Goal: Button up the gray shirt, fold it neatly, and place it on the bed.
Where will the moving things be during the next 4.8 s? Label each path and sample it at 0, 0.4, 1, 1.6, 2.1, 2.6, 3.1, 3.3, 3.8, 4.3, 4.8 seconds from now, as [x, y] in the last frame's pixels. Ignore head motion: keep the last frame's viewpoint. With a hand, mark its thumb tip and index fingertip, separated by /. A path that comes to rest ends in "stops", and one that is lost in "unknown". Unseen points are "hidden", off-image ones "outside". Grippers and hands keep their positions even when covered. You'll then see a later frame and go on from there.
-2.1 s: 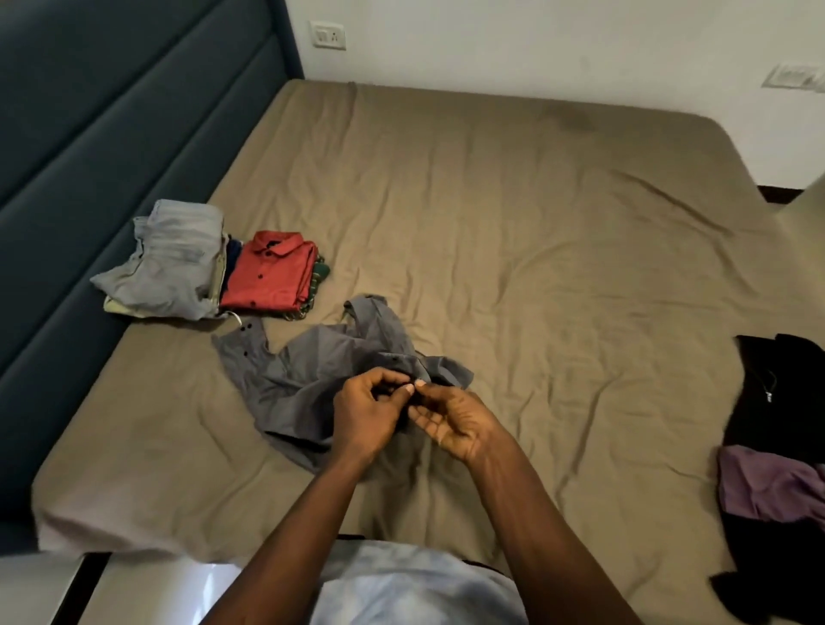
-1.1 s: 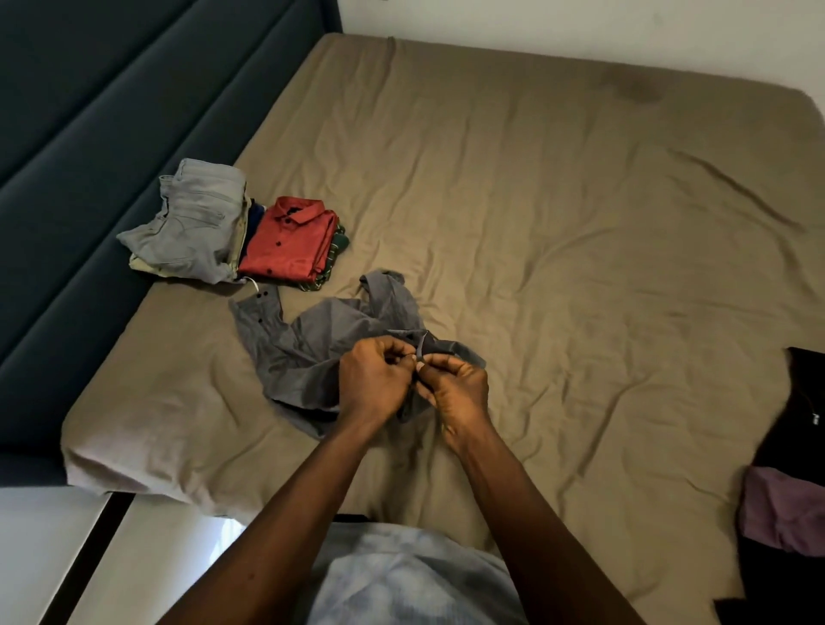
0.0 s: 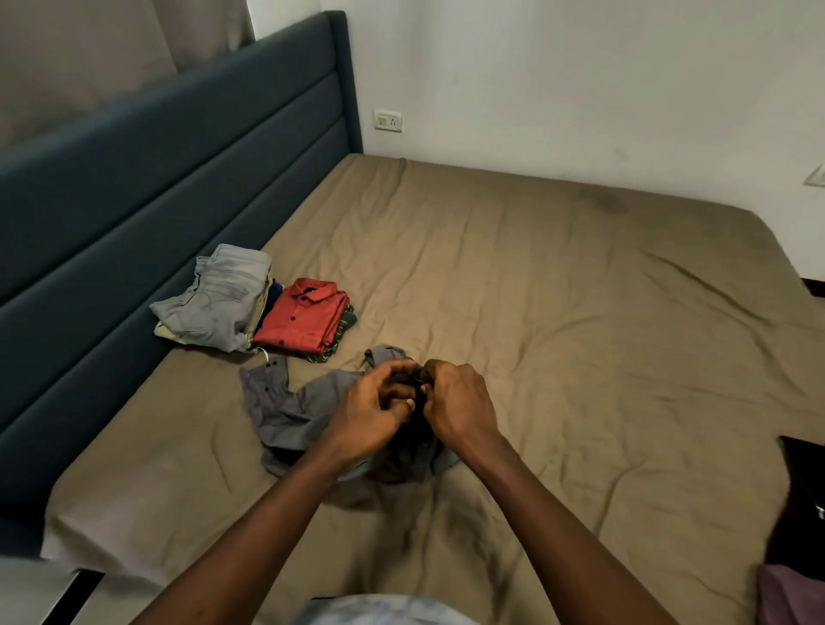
gray button-up shirt: [322, 410] [393, 438] [334, 409] [345, 403] [346, 406] [340, 408] [334, 403] [327, 403] stops
left hand: [408, 404]/[418, 365] [410, 394]/[415, 362] [394, 436]/[401, 406] [413, 426]/[412, 411] [408, 425]/[411, 426] [404, 407]/[412, 411] [412, 421]/[416, 414] [401, 408]/[398, 405] [414, 400]/[412, 401] [404, 394]/[415, 389] [387, 413]/[404, 379]
right hand: [432, 384]/[428, 375] [426, 372]/[423, 367] [419, 421]/[417, 414] [421, 421]/[418, 416] [428, 413]/[424, 401] [415, 411]/[413, 419] [415, 426]/[413, 425] [411, 412]/[408, 404] [415, 408]/[417, 403] [414, 396]/[419, 391] [414, 408]/[415, 403]

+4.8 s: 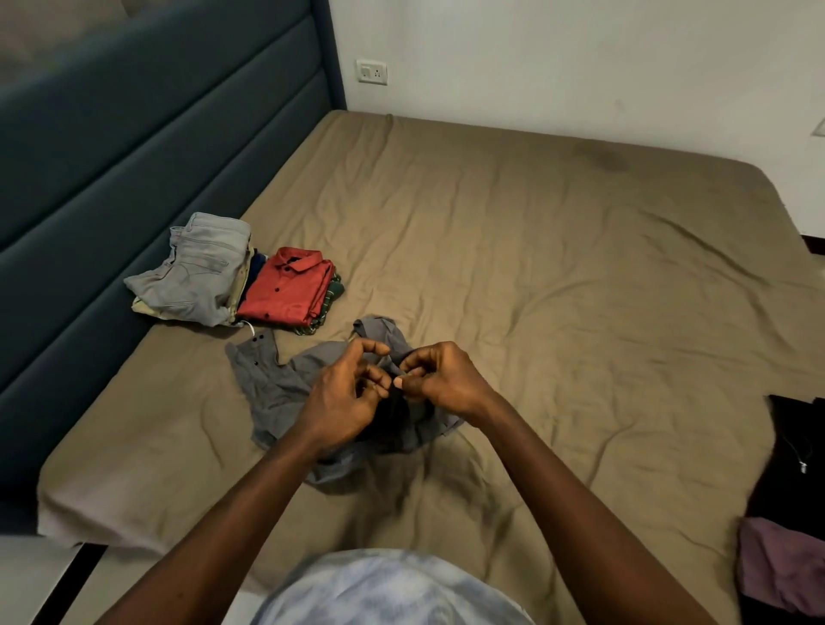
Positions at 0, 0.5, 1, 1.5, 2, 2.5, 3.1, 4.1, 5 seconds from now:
gray button-up shirt: [307, 384] [309, 390] [379, 429] [387, 417] [376, 388] [376, 393] [359, 379] [353, 404] [361, 399]
left hand: [370, 390]/[387, 354] [393, 398]/[396, 365] [408, 375]/[402, 371] [418, 358]/[414, 331] [415, 318]/[417, 275] [422, 304]/[431, 259] [398, 277]/[402, 261] [379, 304]/[374, 297] [358, 296]/[337, 248]
right hand: [399, 383]/[400, 378] [400, 395]/[403, 396] [423, 369]/[418, 368] [427, 350]/[430, 345] [432, 310]/[420, 301] [434, 285]/[435, 282] [432, 260]/[413, 255] [397, 304]/[392, 301] [395, 266]/[393, 248]

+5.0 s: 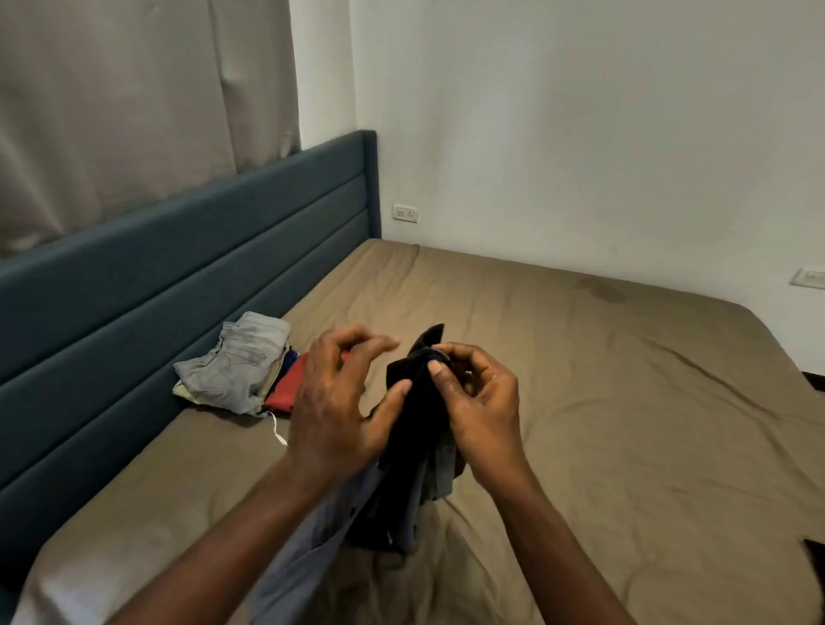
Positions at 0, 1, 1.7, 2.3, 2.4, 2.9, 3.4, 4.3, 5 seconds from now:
gray button-up shirt: [400, 470] [525, 186] [405, 417] [401, 512] [407, 517] [345, 506] [343, 506] [340, 515] [404, 559]
left hand: [406, 385]/[395, 348] outside [411, 315]/[403, 320] [429, 459]/[430, 463] [428, 477]/[434, 475] [420, 495]/[428, 486] [430, 497]/[431, 483] [436, 502]/[437, 487] [439, 518]/[442, 497]
right hand: [433, 365]/[434, 352] outside [491, 316]/[503, 327] [439, 478]/[437, 480] [436, 489]/[434, 489] [432, 505]/[427, 508] [436, 502]/[431, 497] [437, 502]/[445, 494] [463, 508]/[459, 506]

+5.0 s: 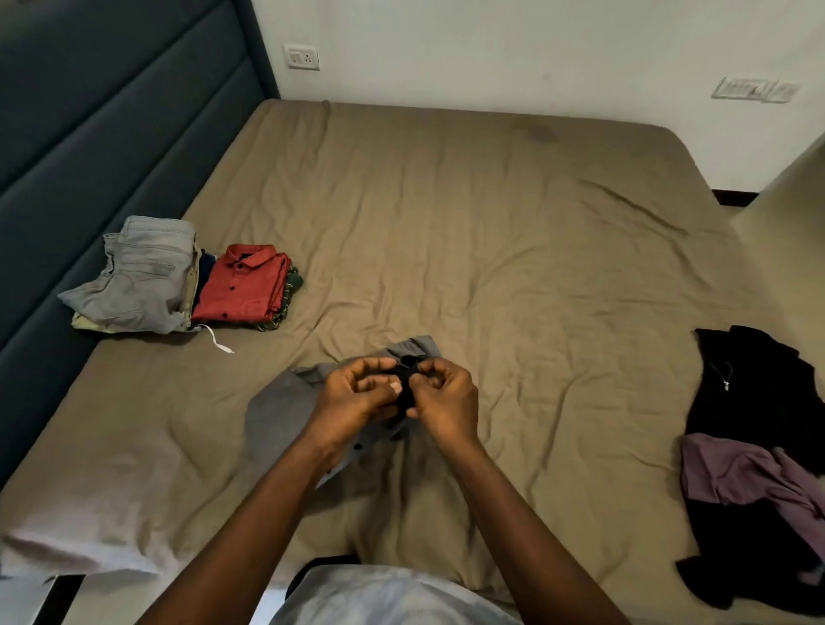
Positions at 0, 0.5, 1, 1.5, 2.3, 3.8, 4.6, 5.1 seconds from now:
gray button-up shirt: [367, 432] [374, 424] [378, 399] [320, 376] [302, 333] [355, 416] [364, 419] [372, 398]
left hand: [395, 389]/[395, 369] [387, 384]/[391, 369] [386, 333]/[398, 358] [268, 233]/[284, 239] [238, 210]/[240, 224] [355, 380]/[352, 366] [358, 375]/[365, 334] [376, 346]/[374, 321]
right hand: [417, 375]/[413, 374] [403, 378]/[408, 379] [441, 280]/[433, 317] [362, 335]/[362, 311] [347, 284]/[352, 285] [361, 378]/[365, 380] [379, 379]/[371, 376] [388, 340]/[386, 339]

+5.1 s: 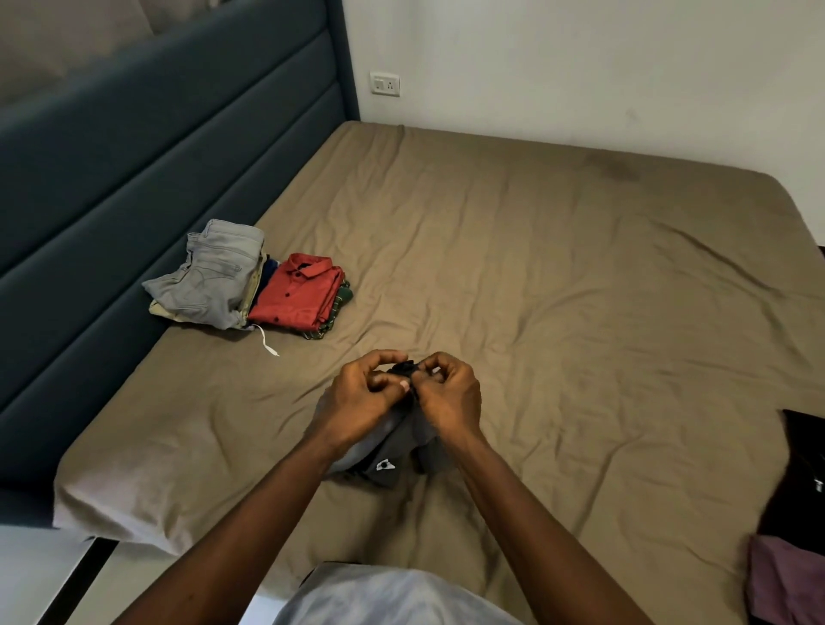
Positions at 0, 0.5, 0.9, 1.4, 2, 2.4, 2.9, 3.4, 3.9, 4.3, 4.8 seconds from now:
gray button-up shirt: [393, 436] [399, 425] [401, 431] [358, 385] [323, 323] [318, 334] [314, 339] [317, 335] [332, 339] [322, 335] [313, 349]
left hand: [404, 382]/[406, 356] [399, 384]/[409, 360] [390, 401]/[391, 393] [338, 369]/[327, 368] [289, 309]/[295, 299] [296, 366]/[299, 363] [296, 363]/[289, 350] [308, 347]/[311, 328] [323, 350]/[334, 326] [325, 338]/[325, 321] [317, 335]/[322, 311]
right hand: [419, 377]/[416, 376] [428, 361]/[424, 366] [399, 391]/[409, 387] [384, 326]/[388, 328] [385, 255]/[389, 267] [314, 360]/[310, 359] [303, 373]/[301, 369] [316, 361]/[316, 353] [347, 362]/[343, 352] [329, 344]/[328, 340] [360, 310]/[354, 327]

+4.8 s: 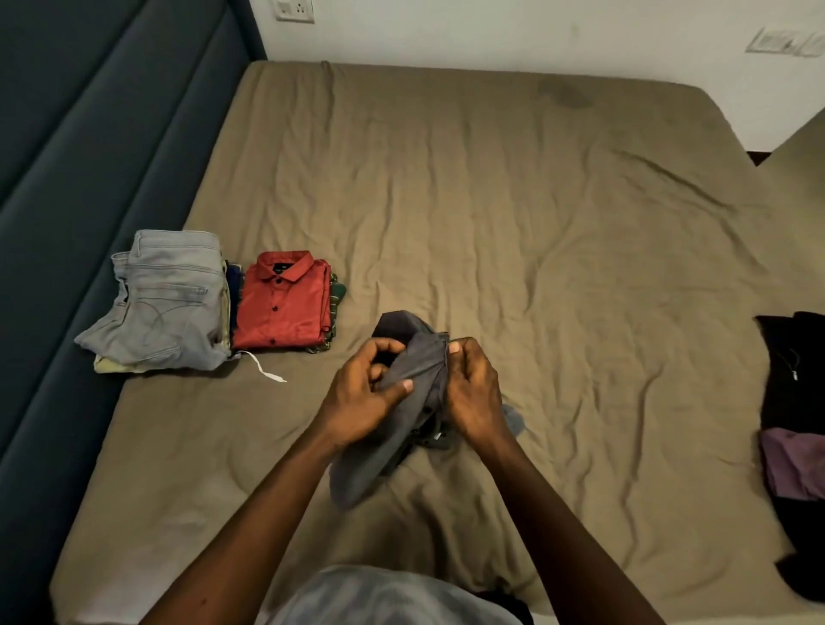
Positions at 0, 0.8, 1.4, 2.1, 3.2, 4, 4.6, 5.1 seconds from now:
gray button-up shirt: [410, 402] [407, 396] [427, 389] [403, 420] [412, 451] [416, 464] [432, 470] [473, 458]
left hand: [409, 383]/[403, 352] [360, 301]/[349, 326] [371, 329]/[378, 315] [398, 398]/[398, 398] [417, 425]/[416, 427] [421, 423]/[433, 417] [455, 420]/[469, 413] [483, 400]/[492, 405]
right hand: [454, 343]/[448, 363] [452, 324]/[440, 330] [476, 284]/[478, 310] [421, 431]/[417, 427] [426, 425]/[435, 397] [435, 414]/[448, 381] [473, 413]/[482, 393] [497, 406]/[498, 384]

